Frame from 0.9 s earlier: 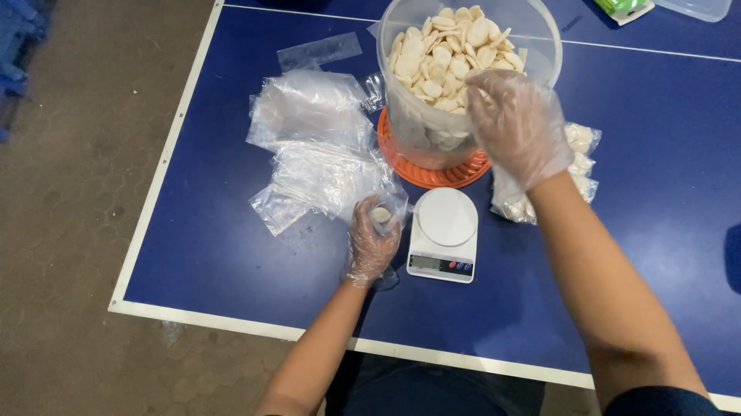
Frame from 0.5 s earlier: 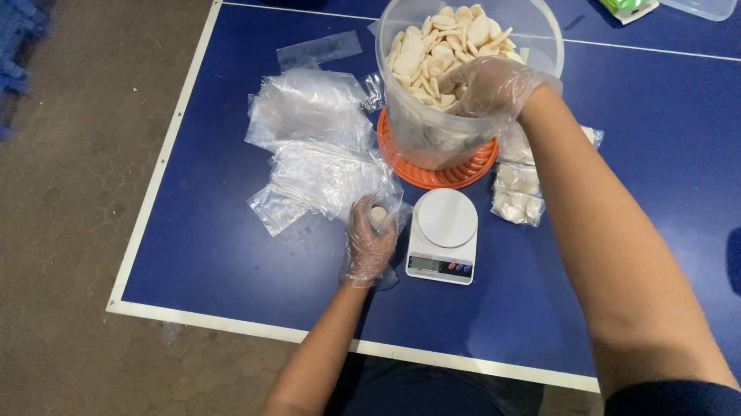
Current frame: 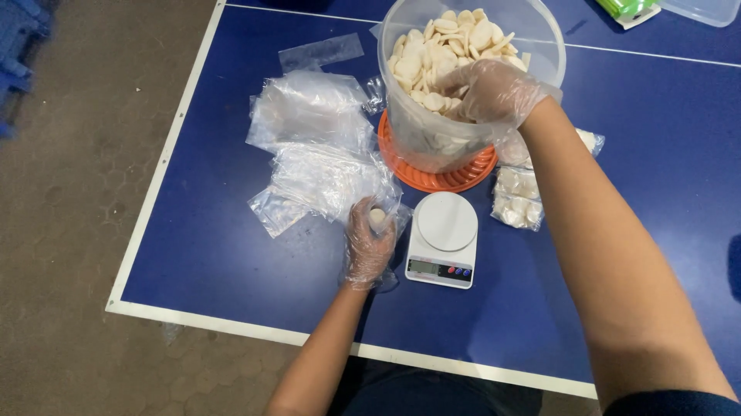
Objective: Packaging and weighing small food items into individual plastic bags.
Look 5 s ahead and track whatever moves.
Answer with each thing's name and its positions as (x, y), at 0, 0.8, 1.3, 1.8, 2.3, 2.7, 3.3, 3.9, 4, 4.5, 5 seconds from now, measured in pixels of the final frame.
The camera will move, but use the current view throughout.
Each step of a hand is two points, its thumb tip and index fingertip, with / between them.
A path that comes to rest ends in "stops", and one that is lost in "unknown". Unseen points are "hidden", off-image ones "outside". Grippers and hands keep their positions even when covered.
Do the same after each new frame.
pale oval cracker: hidden hidden hidden hidden hidden (491, 105) (378, 222) hidden hidden hidden hidden
pale oval cracker: hidden hidden hidden hidden hidden hidden hidden hidden hidden (448, 27) (391, 211)
right hand: (450, 116)/(442, 92) (411, 188)/(402, 182) (423, 148)/(435, 145) (461, 124)/(448, 103) (468, 79)/(458, 48) (475, 81)/(474, 77) (390, 212)/(383, 200) (443, 115)/(434, 62) (449, 104)/(437, 73) (452, 31)/(466, 33) (390, 210)/(396, 200)

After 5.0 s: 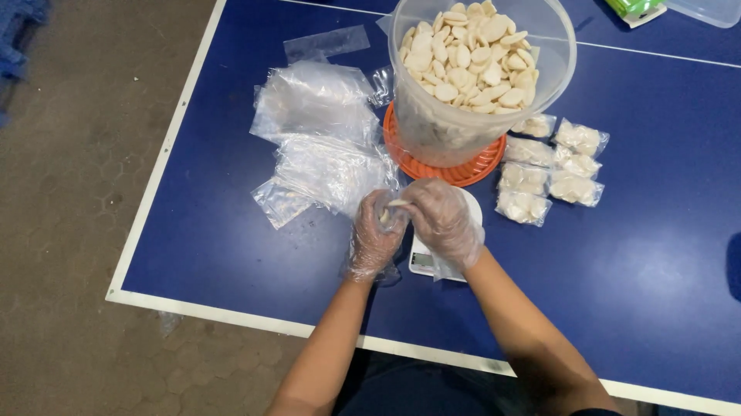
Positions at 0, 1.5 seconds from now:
right hand: (397, 202)/(402, 192) (476, 69)/(464, 55)

